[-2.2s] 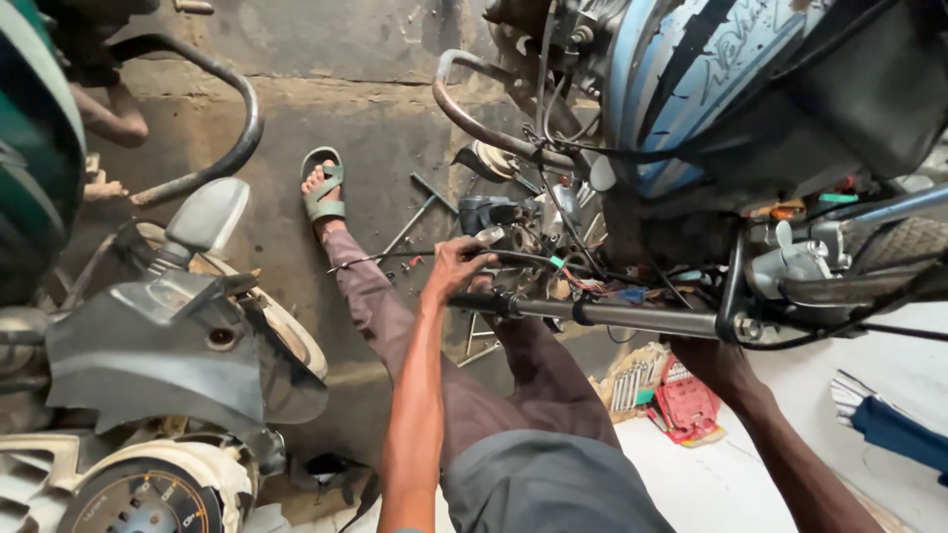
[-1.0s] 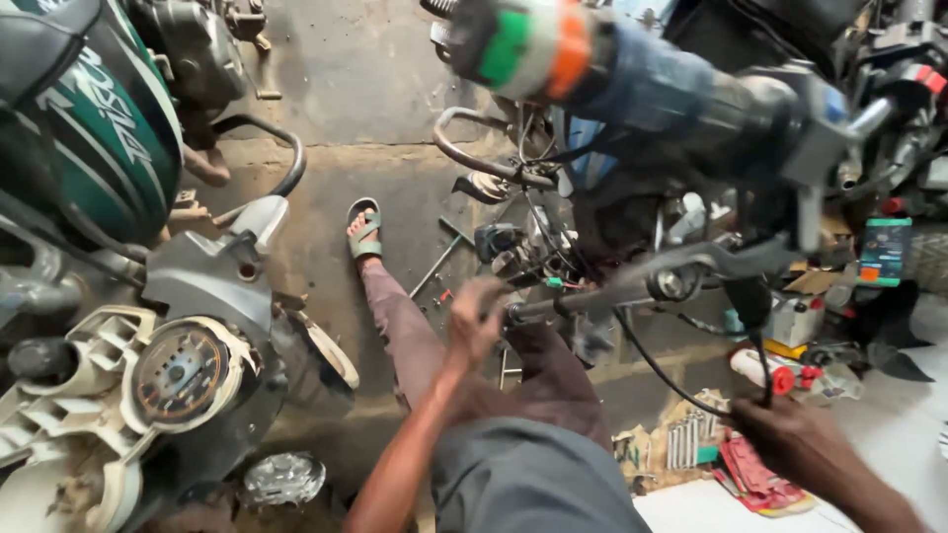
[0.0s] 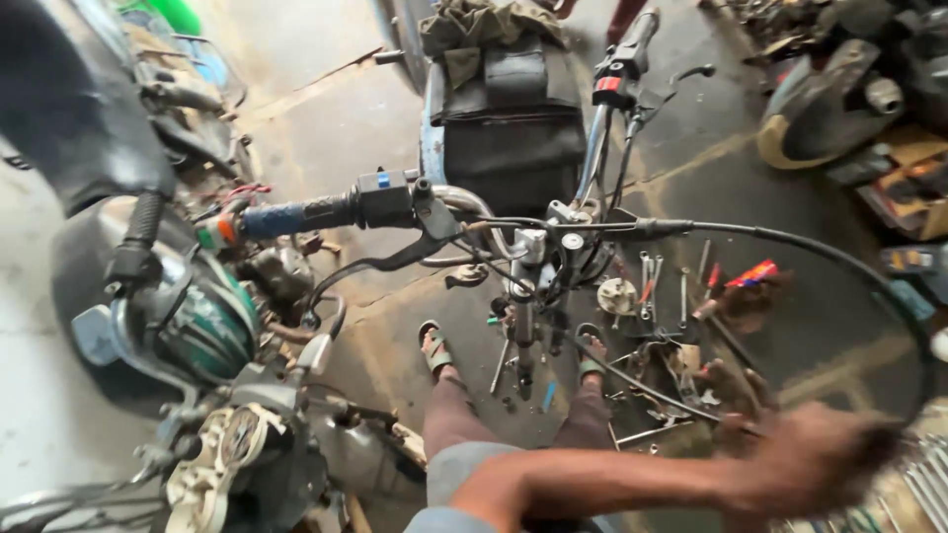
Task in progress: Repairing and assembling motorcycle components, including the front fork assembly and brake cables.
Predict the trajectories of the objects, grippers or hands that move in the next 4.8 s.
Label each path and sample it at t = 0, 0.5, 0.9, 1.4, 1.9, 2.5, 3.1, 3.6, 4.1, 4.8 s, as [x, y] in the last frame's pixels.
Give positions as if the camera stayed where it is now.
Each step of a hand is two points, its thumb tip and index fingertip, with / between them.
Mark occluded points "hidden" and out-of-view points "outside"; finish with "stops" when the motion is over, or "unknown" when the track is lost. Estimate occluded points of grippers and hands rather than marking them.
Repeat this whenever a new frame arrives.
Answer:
black brake cable: [918, 370] [760, 363] [635, 304] [588, 305] [614, 305] [597, 307] [578, 287] [589, 294] stops
motorcycle handlebar and front fork assembly: [545, 234] [545, 234] [545, 234] [561, 230] [566, 237] stops
left hand: [872, 436]/[867, 413] [613, 320]/[601, 295] [595, 307]/[579, 281] [559, 329]/[547, 313] [628, 332]/[575, 304] [596, 333]/[580, 310] [606, 335]/[587, 307] [645, 332]/[619, 302] [559, 307]/[554, 299] [528, 296]/[524, 288]
right hand: [807, 423]/[829, 395] [897, 409]/[891, 392] [737, 345]/[745, 335] [682, 351]/[681, 343] [681, 365]/[679, 357] [653, 365]/[651, 360] [579, 326]/[590, 301] [591, 316]/[590, 296] [585, 317]/[592, 302] [596, 303]/[597, 286]

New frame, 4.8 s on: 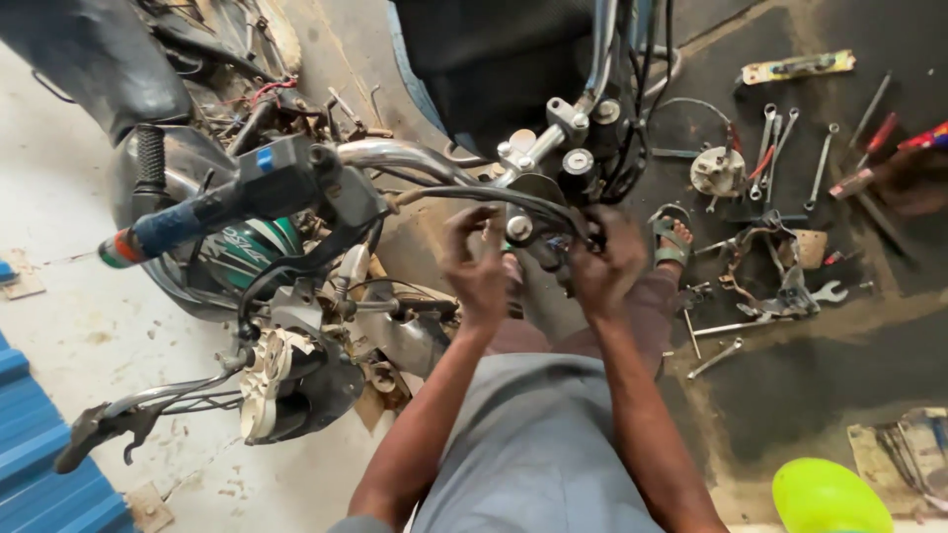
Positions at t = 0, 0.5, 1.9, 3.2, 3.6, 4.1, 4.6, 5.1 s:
black brake cable: [570, 219] [579, 210] [587, 209] [592, 179] [594, 197] [654, 170] [641, 233] [693, 326]
motorcycle handlebar and front fork assembly: [545, 141] [545, 141] [459, 206] [568, 133] [691, 111] stops
left hand: [490, 222]/[486, 211] [426, 203]/[412, 192] [120, 288]/[149, 297] [315, 261]/[323, 235] [660, 305]/[659, 276] [727, 158]/[729, 160] [727, 215]/[743, 214] [660, 282]/[664, 296]
right hand: [586, 227]/[587, 207] [586, 218]/[594, 209] [577, 211]/[574, 192] [637, 222]/[666, 186] [687, 220]/[695, 206] [763, 217]/[773, 219] [774, 265]/[781, 267] [852, 324]/[847, 313]

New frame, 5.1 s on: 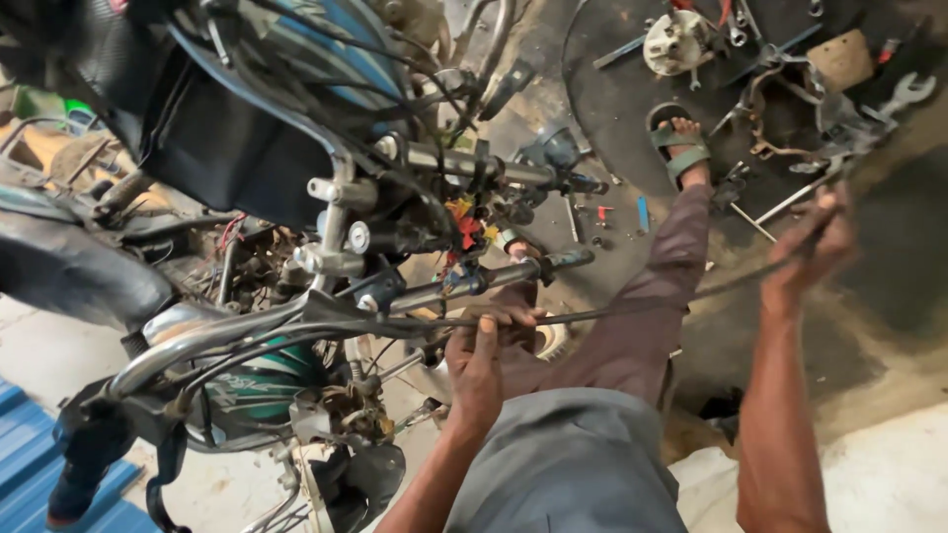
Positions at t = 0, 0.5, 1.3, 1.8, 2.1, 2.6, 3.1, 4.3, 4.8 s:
black brake cable: [592, 314] [681, 433] [796, 252] [752, 193] [740, 206] [649, 197] [572, 234] [459, 338] [449, 330]
motorcycle handlebar and front fork assembly: [335, 225] [335, 225] [335, 225] [335, 225] [335, 225] [335, 225] [314, 218] [326, 193] [326, 193]
left hand: [487, 318]/[506, 325] [638, 360]/[632, 295] [549, 279]/[556, 263] [514, 246]/[522, 236] [517, 256]/[535, 247] [503, 214]/[487, 201] [477, 234]/[453, 213] unknown
right hand: [828, 204]/[829, 186] outside/[887, 386] [775, 413]/[765, 451] [663, 443]/[656, 435] [676, 481]/[659, 464] [511, 370]/[508, 344] [528, 167]/[499, 142] [491, 159]/[475, 139] [484, 133]/[472, 115]

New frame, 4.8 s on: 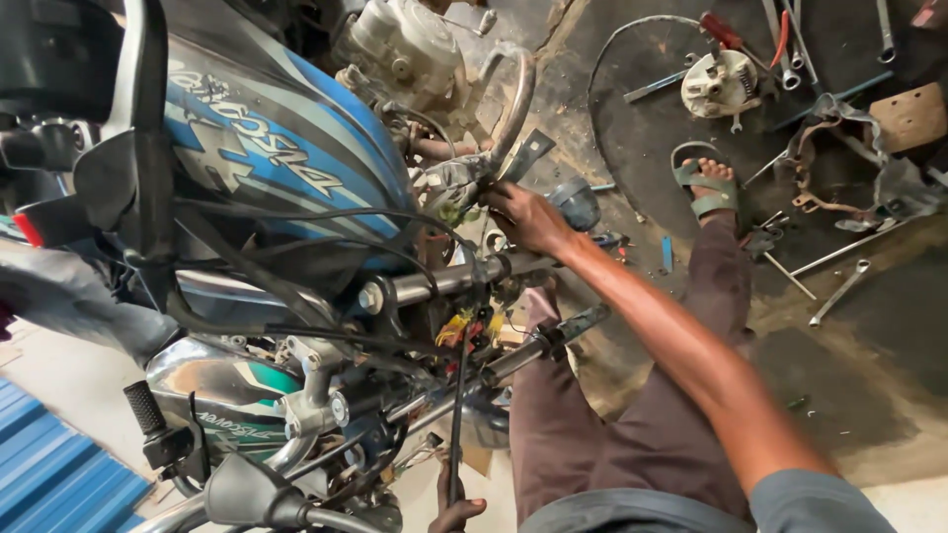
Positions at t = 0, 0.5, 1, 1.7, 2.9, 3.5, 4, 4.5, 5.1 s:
black brake cable: [455, 437] [463, 433] [500, 325] [474, 322] [440, 320] [456, 289] [421, 348] [447, 369] [443, 374]
motorcycle handlebar and front fork assembly: [315, 385] [315, 385] [315, 385] [315, 385] [315, 385] [315, 385] [306, 367] [327, 357] [317, 362]
right hand: [492, 217]/[479, 199] [517, 224]/[516, 214] [712, 168]/[704, 145] [652, 230]/[632, 205] [533, 212]/[531, 202] [530, 216]/[529, 209] [519, 226]/[520, 221] [523, 228]/[520, 217] [512, 233]/[511, 223]

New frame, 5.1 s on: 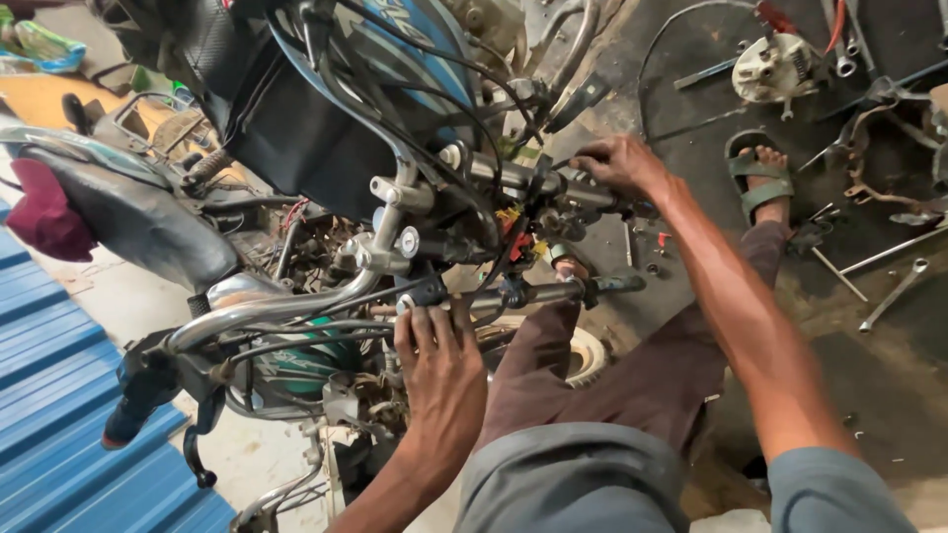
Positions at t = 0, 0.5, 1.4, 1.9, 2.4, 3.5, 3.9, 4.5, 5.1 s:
black brake cable: [496, 269] [490, 272] [496, 252] [495, 240] [498, 241] [493, 277] [492, 289] [541, 500] outside
left hand: [461, 342]/[448, 294] [533, 343]/[526, 318] [547, 274]/[501, 242] [531, 250]/[507, 220] [528, 250]/[518, 230] [557, 227]/[557, 210] [549, 303]/[541, 286] [452, 479]/[439, 467] [640, 279]/[646, 272]

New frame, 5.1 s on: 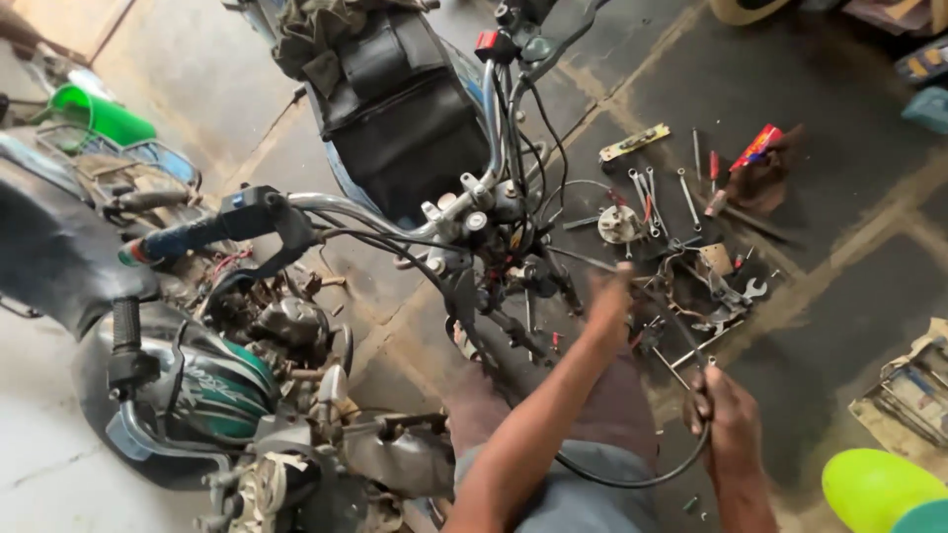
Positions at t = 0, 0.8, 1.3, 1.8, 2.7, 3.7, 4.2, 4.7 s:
black brake cable: [637, 483] [451, 465] [449, 502] [509, 476] [485, 441] [512, 296] [510, 283] [514, 288]
left hand: [630, 266]/[627, 269] [484, 360]/[492, 358] [445, 381]/[454, 386] [464, 381]/[469, 392] [485, 328]/[484, 322] [543, 299]/[541, 296] [529, 292]/[529, 286] [524, 311]/[523, 291]
right hand: [696, 369]/[680, 383] [664, 323]/[650, 315] [635, 293]/[625, 288] [567, 231]/[560, 221] [524, 243]/[513, 246] [675, 221]/[678, 221] [560, 222]/[546, 209] [677, 269]/[669, 254]

